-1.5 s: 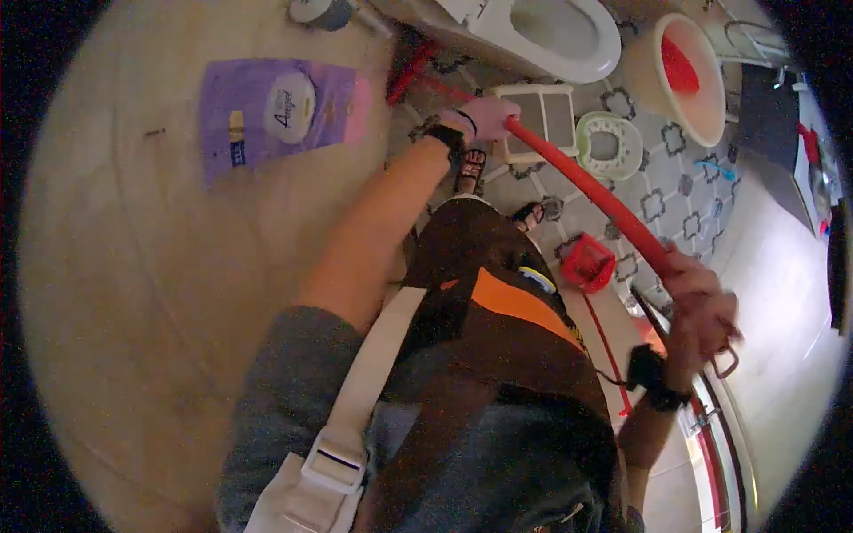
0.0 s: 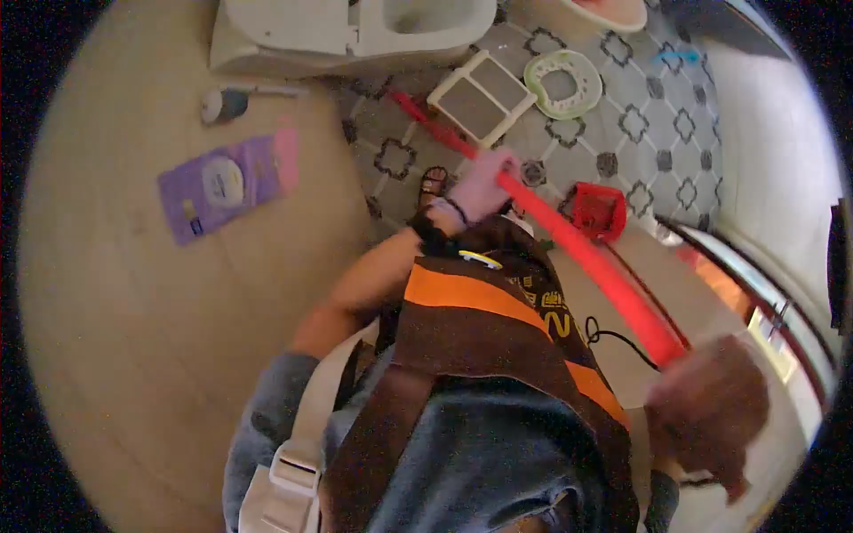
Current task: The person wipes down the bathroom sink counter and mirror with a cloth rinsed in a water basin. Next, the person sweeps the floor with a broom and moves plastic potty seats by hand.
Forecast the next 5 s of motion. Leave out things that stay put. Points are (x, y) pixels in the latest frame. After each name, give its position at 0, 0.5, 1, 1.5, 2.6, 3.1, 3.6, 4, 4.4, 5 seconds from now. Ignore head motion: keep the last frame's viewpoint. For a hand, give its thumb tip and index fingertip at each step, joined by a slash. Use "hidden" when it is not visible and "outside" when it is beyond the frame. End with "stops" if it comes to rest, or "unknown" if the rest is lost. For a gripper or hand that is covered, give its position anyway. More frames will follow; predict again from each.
red broom: (533, 204) (518, 233) (594, 319) (709, 278) hidden hidden (710, 121) (706, 118) (716, 118) (768, 126)
green and white potty seat: (562, 84) (562, 84) (562, 84) (562, 84) hidden hidden (482, 93) (471, 109) (486, 90) (496, 92)
left hand: (518, 181)/(516, 169) (509, 221)/(520, 200) (568, 302)/(577, 292) (684, 270)/(700, 252) unknown
right hand: (682, 451)/(654, 400) (558, 492)/(541, 448) (674, 475)/(671, 452) (783, 426)/(774, 437) unknown

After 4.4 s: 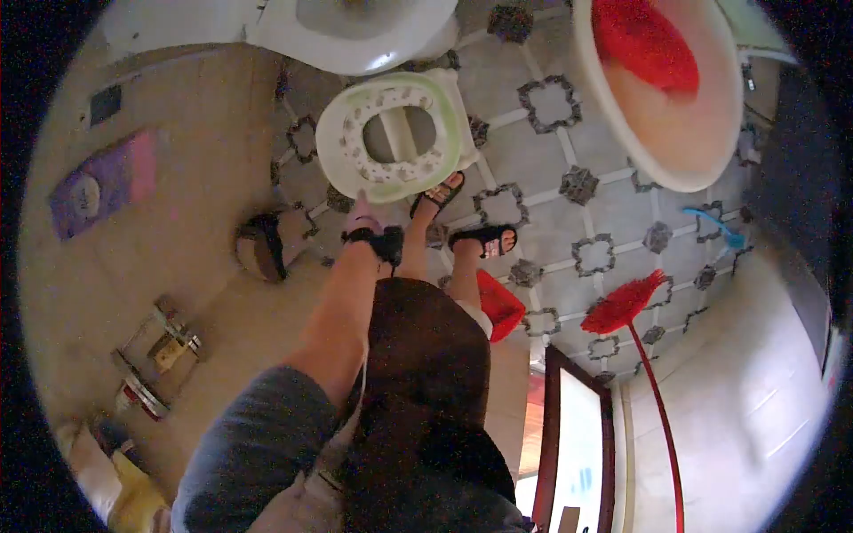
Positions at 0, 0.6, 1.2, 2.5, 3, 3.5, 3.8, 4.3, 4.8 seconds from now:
red broom: (652, 377) (682, 464) (678, 523) hidden hidden (642, 393) (641, 393) (635, 396) (629, 472)
green and white potty seat: (392, 136) (385, 153) (385, 153) hidden hidden (316, 161) (315, 164) (304, 162) (266, 178)
left hand: (383, 204)/(369, 200) (312, 311)/(308, 297) (291, 337)/(282, 320) unknown

